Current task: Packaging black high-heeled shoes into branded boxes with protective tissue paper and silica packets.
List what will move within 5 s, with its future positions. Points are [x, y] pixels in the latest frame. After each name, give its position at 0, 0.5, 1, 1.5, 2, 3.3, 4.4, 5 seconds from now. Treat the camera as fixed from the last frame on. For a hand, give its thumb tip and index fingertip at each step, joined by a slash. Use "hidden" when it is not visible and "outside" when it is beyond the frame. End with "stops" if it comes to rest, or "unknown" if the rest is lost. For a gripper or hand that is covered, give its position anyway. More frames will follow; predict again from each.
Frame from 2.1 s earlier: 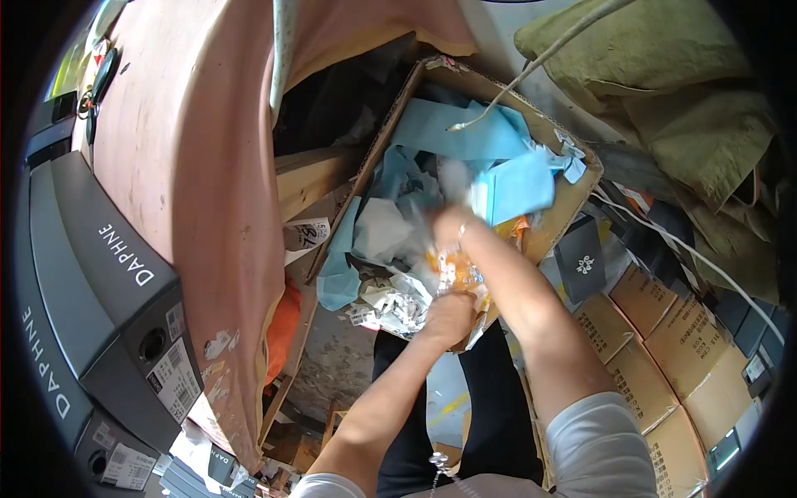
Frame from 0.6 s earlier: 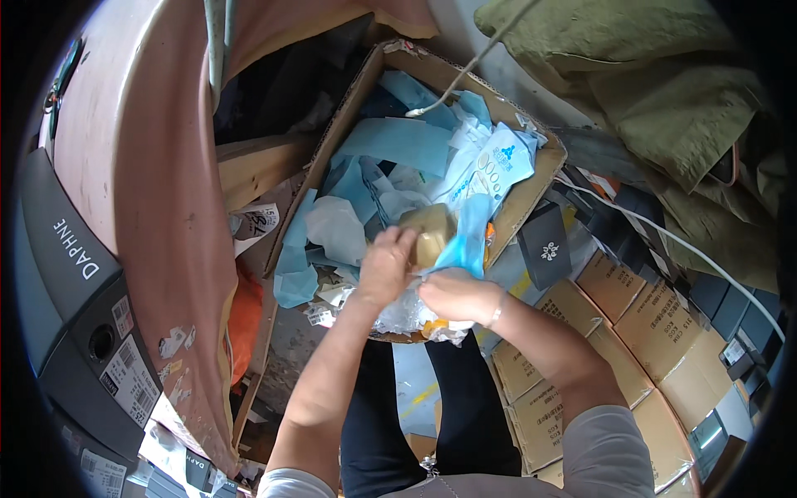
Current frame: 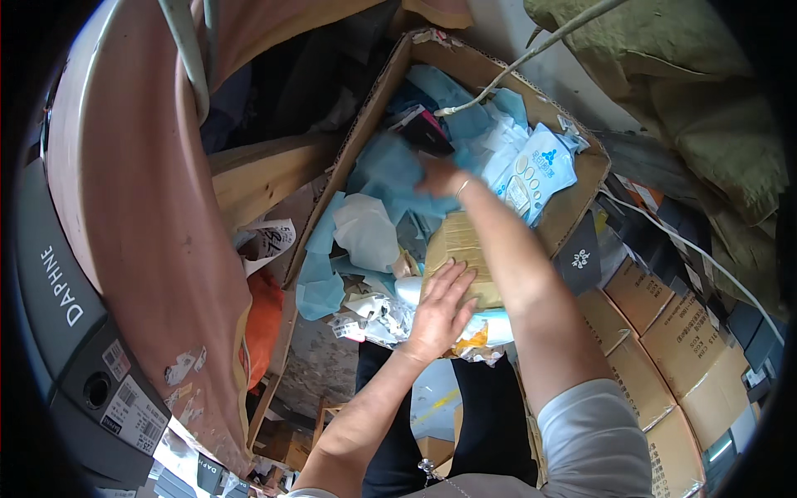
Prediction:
small taped cardboard box: [460, 258] [475, 256] [475, 256] [475, 256] [475, 256] [428, 253] [448, 316] [448, 316]
blue and white printed plastic bag: [534, 174] [534, 174] [534, 174] [534, 174] [542, 166] [437, 261] stops
light blue tissue sheet: [398, 172] [402, 225] [419, 267] [419, 298] [429, 284] [411, 319] hidden hidden
crumpled white paper: [366, 230] [366, 260] hidden hidden hidden hidden hidden hidden
translucent white wrapping sheet: hidden [444, 178] [444, 178] [444, 178] [444, 178] [444, 178] [379, 223] [380, 228]
left hand: [470, 302]/[472, 272] [423, 257]/[423, 259] [423, 270]/[413, 260] [419, 269]/[415, 265] [425, 271]/[417, 270] [403, 257]/[404, 255] [407, 256]/[391, 262] [420, 262]/[402, 255]
right hand: [414, 192]/[411, 156] [418, 230]/[409, 222] [408, 241]/[414, 238] [438, 278]/[432, 271] [478, 159]/[485, 142] [435, 205]/[443, 199] [388, 179]/[403, 146] [411, 209]/[411, 205]

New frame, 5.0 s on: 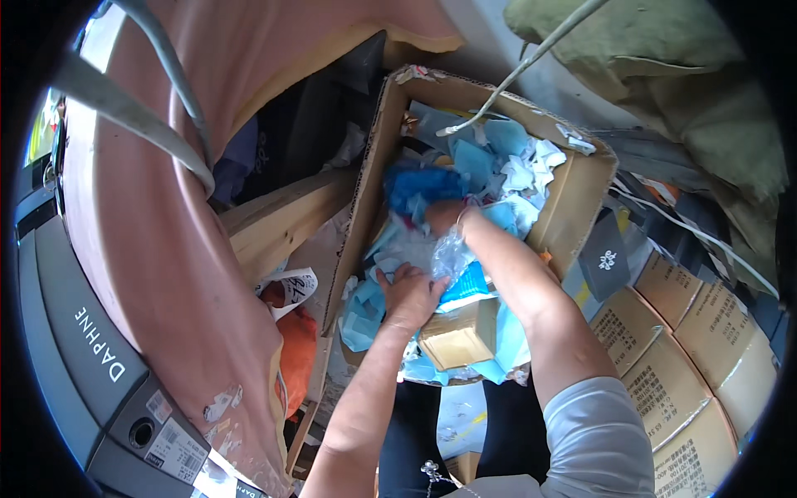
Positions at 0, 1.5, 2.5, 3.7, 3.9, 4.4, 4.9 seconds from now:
small blue-topped packet of pads: hidden hidden [388, 206] outside outside outside outside
left hand: [447, 284]/[428, 277] [500, 265]/[477, 263] [466, 264]/[450, 249] outside outside outside outside
right hand: [434, 229]/[434, 225] [441, 402]/[450, 393] [407, 201]/[403, 206] [453, 439]/[450, 429] [432, 437]/[431, 426] [359, 407]/[361, 400] [372, 416]/[373, 403]

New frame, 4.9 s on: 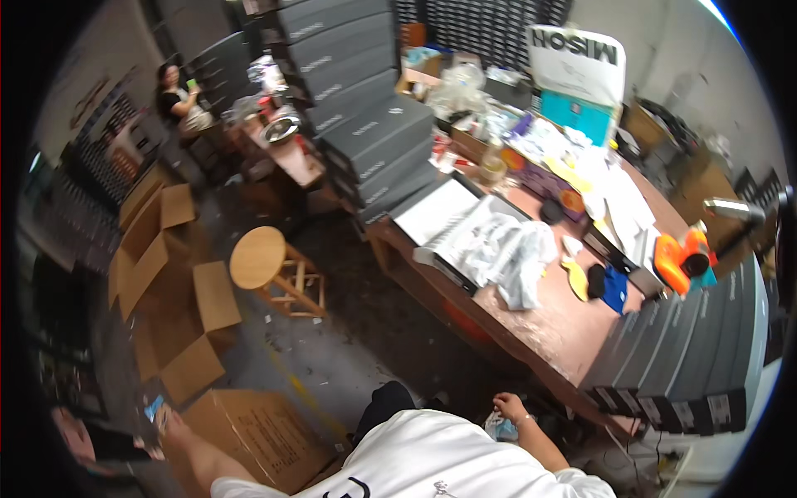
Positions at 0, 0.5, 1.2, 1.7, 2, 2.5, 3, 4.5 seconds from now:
small blue-topped packet of pads: [158, 411] [151, 391] [144, 365] hidden hidden hidden hidden hidden
black high-heeled shoe: hidden hidden hidden hidden hidden hidden [485, 184] [568, 235]
white tissue shoe bag: [494, 246] [494, 246] [494, 246] [494, 246] [494, 246] [490, 234] [478, 216] [516, 214]
left hand: [165, 408]/[161, 407] [159, 363]/[156, 362] [147, 364]/[148, 365] [312, 285]/[314, 285] [476, 270]/[478, 266] [461, 231]/[458, 226] [478, 210]/[483, 213] [502, 226]/[497, 227]
right hand: [495, 400]/[494, 399] [487, 373]/[488, 372] [473, 346]/[473, 346] [508, 328]/[511, 329] [526, 281]/[530, 278] [476, 259]/[493, 233] [473, 193]/[477, 193] [560, 264]/[587, 254]

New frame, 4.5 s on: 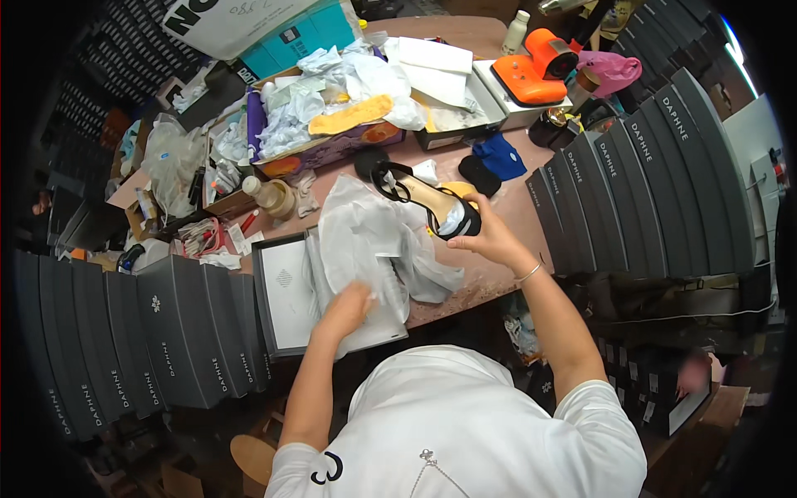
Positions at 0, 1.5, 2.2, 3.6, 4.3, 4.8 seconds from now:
black high-heeled shoe: [427, 202] [350, 324] [335, 328] [317, 323] [319, 324] [324, 369]
white toe insert: hidden [334, 307] [325, 317] [333, 315] [345, 249] [345, 249]
left hand: [362, 280]/[358, 280] [311, 325]/[352, 314] [310, 342]/[340, 322] [290, 320]/[321, 314] [283, 334]/[303, 314] [281, 313]/[282, 305]
right hand: [453, 245]/[464, 196] [355, 318]/[336, 293] [334, 344]/[325, 305] [349, 307]/[346, 300] [280, 321]/[308, 328] [281, 368]/[308, 363]

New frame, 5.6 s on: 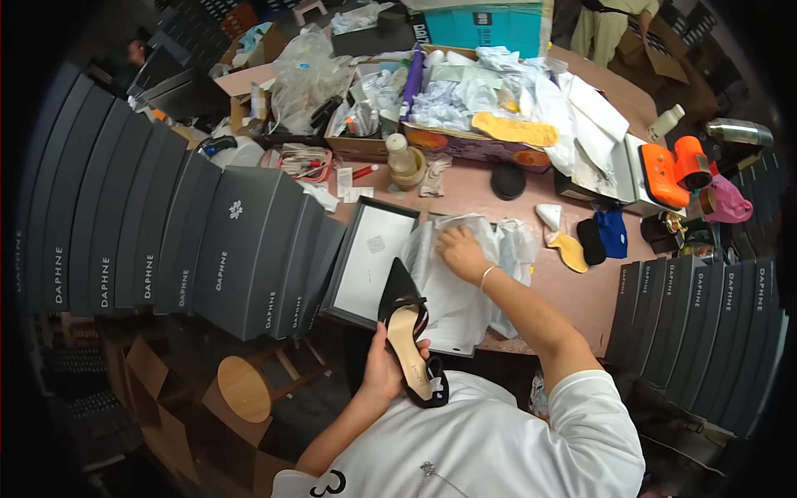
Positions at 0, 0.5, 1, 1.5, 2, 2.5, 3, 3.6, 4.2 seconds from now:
black high-heeled shoe: [408, 334] [398, 313] [410, 318] [398, 307] [427, 319] [394, 302] [402, 326] [403, 294] [398, 299]
white toe insert: [443, 239] [394, 297] [400, 298] [391, 286] [424, 299] hidden hidden hidden hidden
small wad of tissue stuffing: [449, 256] [449, 256] [449, 256] [434, 264] [426, 301] hidden hidden hidden hidden
left hand: [373, 318]/[409, 313] [391, 311]/[405, 309] [391, 308]/[411, 309] [373, 296]/[401, 299] [414, 310]/[430, 311] [392, 302]/[436, 286] [397, 315]/[436, 306] [424, 311]/[427, 300] [427, 313]/[423, 301]
right hand: [450, 254]/[441, 245] [419, 289]/[414, 273] [408, 295]/[402, 279] [438, 280]/[440, 258] [421, 295]/[435, 254] [438, 374]/[429, 343] [439, 347]/[430, 342] [442, 367]/[450, 356] [453, 359]/[455, 350]

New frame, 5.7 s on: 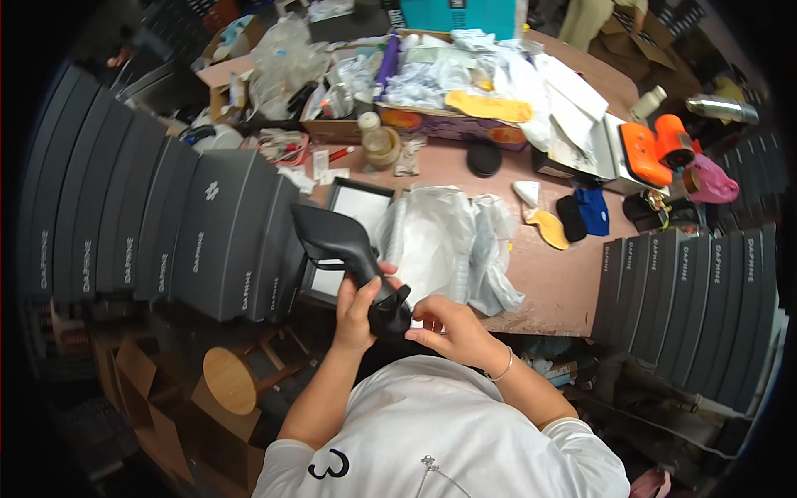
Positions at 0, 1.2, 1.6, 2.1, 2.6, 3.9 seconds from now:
black high-heeled shoe: [355, 264] [363, 244] stops
black high-heeled shoe: hidden [426, 237] [431, 289] [488, 241] [410, 292] [403, 308]
white tissue shoe bag: [494, 253] [427, 275] [369, 298] [430, 284] [448, 233] [448, 233]
left hand: [376, 278]/[377, 261] [350, 274]/[379, 266] [299, 269]/[333, 269] [414, 275]/[406, 255] [382, 259]/[424, 264] [370, 280]/[398, 276]
right hand: [418, 329]/[427, 312] [389, 331]/[383, 316] [437, 306]/[443, 266] [525, 266]/[532, 233] [420, 278]/[414, 262] [401, 313]/[406, 270]

